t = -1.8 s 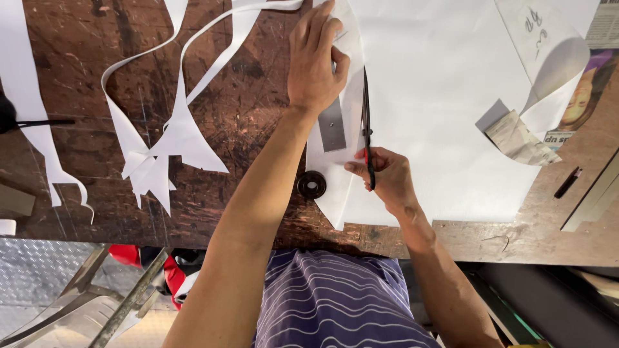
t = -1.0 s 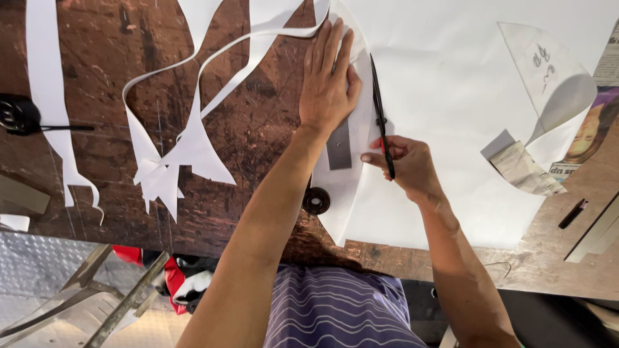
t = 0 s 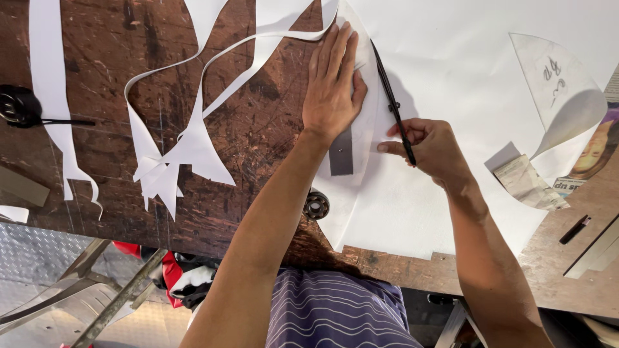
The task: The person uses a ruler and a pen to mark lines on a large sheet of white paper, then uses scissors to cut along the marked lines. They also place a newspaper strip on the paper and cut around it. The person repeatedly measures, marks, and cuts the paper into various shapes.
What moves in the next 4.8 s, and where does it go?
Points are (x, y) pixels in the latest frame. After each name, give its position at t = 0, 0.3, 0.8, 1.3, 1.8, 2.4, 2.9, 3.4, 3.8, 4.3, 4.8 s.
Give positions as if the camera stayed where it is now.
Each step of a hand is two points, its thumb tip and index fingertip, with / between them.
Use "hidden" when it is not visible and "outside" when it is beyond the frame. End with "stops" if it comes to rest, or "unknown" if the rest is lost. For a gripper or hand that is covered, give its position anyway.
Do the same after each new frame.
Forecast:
scissors with red and black handles: (395, 107) (395, 90) (395, 70) (390, 57) (397, 78) (449, 289) (459, 285) (495, 281) stops
short gray metal ruler: (341, 148) (341, 148) (341, 148) (341, 148) (341, 148) (343, 156) (202, 159) (200, 167) stops
round dark metal bearing weight: (315, 206) (315, 206) (315, 206) (315, 206) (315, 206) (317, 225) (268, 233) (212, 243) stops
short black marking pen: (574, 229) (574, 229) (574, 229) (574, 229) (574, 229) (574, 229) (574, 229) (574, 229) (595, 232) (567, 248) (400, 259)
long curved white paper piece with template: (356, 137) (356, 137) (356, 137) (356, 137) (356, 137) (356, 137) (356, 137) (341, 136) (305, 202) (302, 164) (326, 107)
left hand: (355, 73)/(353, 34) (355, 73)/(350, 31) (354, 73)/(350, 30) (354, 74)/(348, 29) (353, 74)/(349, 34) (351, 187)/(363, 152) (230, 192)/(233, 159) (340, 249)/(349, 220) (287, 275)/(287, 259) (303, 149)/(267, 105) (318, 221)/(308, 208)
right hand: (380, 147)/(389, 136) (382, 133)/(393, 120) (387, 122)/(398, 108) (385, 109)/(398, 94) (379, 125)/(399, 110) (415, 280)/(432, 274) (423, 272)/(446, 273) (547, 272)/(567, 261) (585, 232)/(598, 236) (554, 259)/(562, 257) (398, 268)/(404, 259)

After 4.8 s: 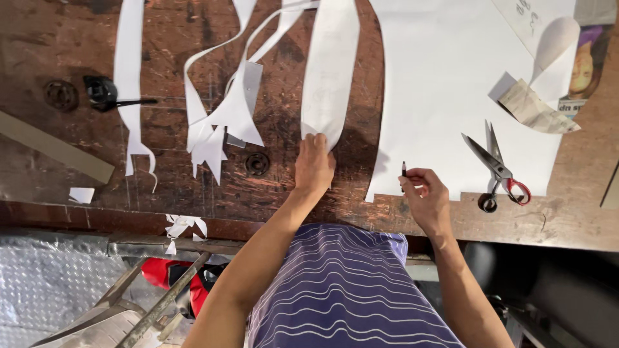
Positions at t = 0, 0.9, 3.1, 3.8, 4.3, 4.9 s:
scissors with red and black handles: (500, 171) (500, 171) (500, 171) (500, 171) (488, 165) (520, 177)
short black marking pen: (403, 176) (317, 173) (351, 101) (362, 114) (518, 165) (552, 175)
long curved white paper piece with template: (331, 66) (310, 85) hidden hidden hidden hidden
narrow newspaper strip: (532, 109) (532, 109) (532, 109) (532, 109) (532, 109) (504, 114)
left hand: (331, 155)/(321, 140) (304, 186)/(293, 155) unknown
right hand: (403, 181)/(407, 175) (319, 177)/(312, 169) (349, 98)/(350, 93) (367, 116)/(363, 104) (487, 170)/(501, 158) (520, 183)/(536, 171)

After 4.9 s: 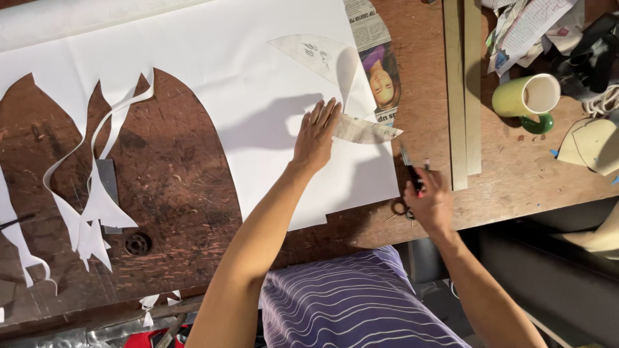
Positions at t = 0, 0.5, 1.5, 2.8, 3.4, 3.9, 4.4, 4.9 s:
scissors with red and black handles: (411, 177) (443, 190) stops
short black marking pen: (427, 169) (453, 143) (470, 166) stops
narrow newspaper strip: (360, 130) (338, 147) (304, 211) (334, 195) (336, 196) (340, 198) (334, 204) (334, 200)
wide newspaper piece with portrait and watch ad: (378, 66) (378, 66) (378, 66) (391, 83) (374, 82) (360, 73) (376, 90) (371, 97)
left hand: (326, 136)/(337, 105) (333, 158)/(325, 151) (276, 203)/(281, 191) (294, 221)/(295, 217) (293, 215)/(294, 210) (300, 220)/(302, 216) (296, 221)/(298, 217) (295, 222)/(296, 217)
right hand: (408, 184)/(416, 169) (436, 161)/(438, 146) (363, 209)/(357, 196) (351, 123)/(368, 90) (375, 107)/(396, 81) (361, 102)/(388, 80) (376, 150)/(374, 131) (406, 136)/(415, 120)

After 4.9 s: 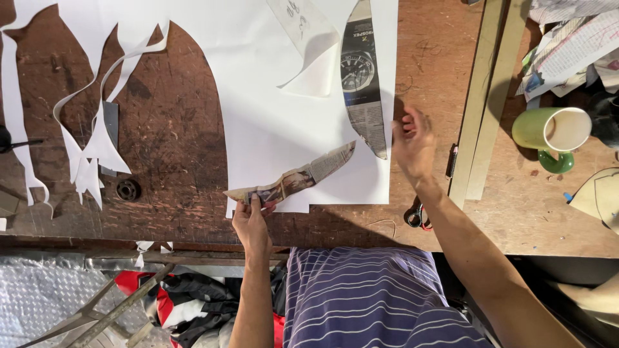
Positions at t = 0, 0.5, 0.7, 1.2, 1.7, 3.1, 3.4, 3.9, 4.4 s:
narrow newspaper strip: (297, 181) (298, 181) (298, 181) (298, 184) (299, 185) (367, 127) (369, 128) (372, 129) (370, 124)
wide newspaper piece with portrait and watch ad: (361, 75) (385, 62) (417, 45) (617, 82) (618, 90) hidden hidden hidden hidden
left hand: (255, 196)/(258, 191) (254, 196)/(258, 193) (257, 193)/(261, 190) (262, 186)/(267, 183) (265, 187)/(268, 184) (365, 91)/(364, 69) (378, 167)/(382, 146) (381, 171)/(387, 145) (380, 174)/(381, 136)
right hand: (392, 126)/(406, 109) (388, 120)/(401, 106) (441, 94)/(450, 90) (603, 88)/(595, 84) (601, 92)/(611, 87) (371, 176)/(359, 176) (369, 182)/(361, 188) (377, 203)/(378, 195) (375, 199)/(379, 200)

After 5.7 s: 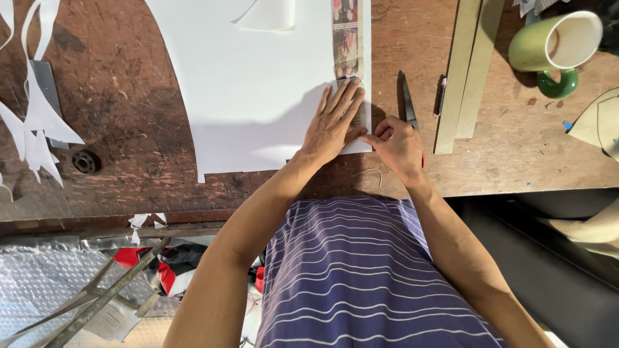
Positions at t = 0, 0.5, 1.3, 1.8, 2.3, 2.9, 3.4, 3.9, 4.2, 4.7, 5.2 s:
round dark metal bearing weight: (86, 161) (86, 161) (86, 161) (86, 161) (86, 161) (86, 161) (46, 152) (344, 103) (344, 97) stops
narrow newspaper strip: (347, 53) (344, 51) (342, 50) (344, 50) (342, 51) (349, 43) (337, 41) (332, 33) (325, 29) (327, 21) (327, 18)
left hand: (365, 130)/(361, 91) (365, 141)/(361, 92) (364, 140)/(357, 90) (365, 140)/(358, 89) (364, 138)/(357, 88) (255, 99)/(226, 70) (66, 142)/(41, 144) (347, 120)/(350, 86) (349, 108)/(345, 75) (330, 38)/outside (334, 40)/outside
right hand: (364, 138)/(376, 136) (393, 126)/(397, 129) (378, 124)/(382, 125) (373, 124)/(378, 123) (362, 126)/(374, 124) (359, 128)/(372, 123) (351, 128)/(365, 124) (351, 121)/(365, 115) (346, 119)/(363, 113) (350, 117)/(366, 111) (350, 111)/(367, 98)

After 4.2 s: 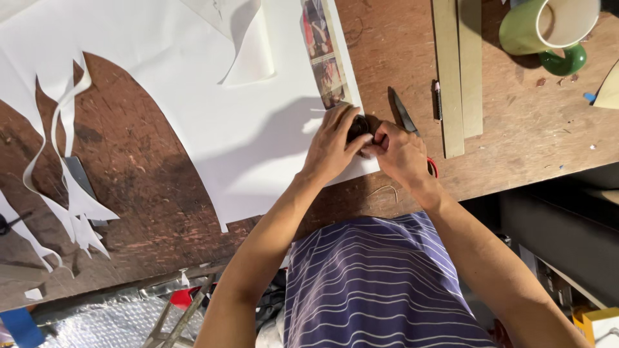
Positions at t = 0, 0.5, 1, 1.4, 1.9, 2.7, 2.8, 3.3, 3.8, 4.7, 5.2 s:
short gray metal ruler: (82, 186) (82, 186) (82, 186) (82, 186) (82, 186) (82, 186) (82, 186) (82, 186) (82, 186) (81, 176) (106, 199)
narrow newspaper strip: (328, 72) (328, 64) (328, 62) (327, 58) (326, 58) (329, 64) (331, 65) (334, 63) (344, 58) (332, 56) (325, 55)
left hand: (364, 138)/(355, 109) (335, 78)/(322, 33) (339, 79)/(324, 28) (343, 105)/(321, 26) (343, 104)/(319, 25) (331, 65)/outside (329, 63)/outside (329, 60)/outside (335, 43)/outside (96, 183)/(78, 181) (107, 192)/(94, 192)
right hand: (363, 150)/(380, 140) (368, 147)/(382, 139) (366, 142)/(381, 126) (351, 140)/(358, 101) (352, 138)/(360, 101) (354, 138)/(363, 101) (353, 139)/(362, 102) (351, 107)/(358, 72) (347, 87)/(341, 48) (336, 80)/(328, 34) (329, 77)/(320, 33)

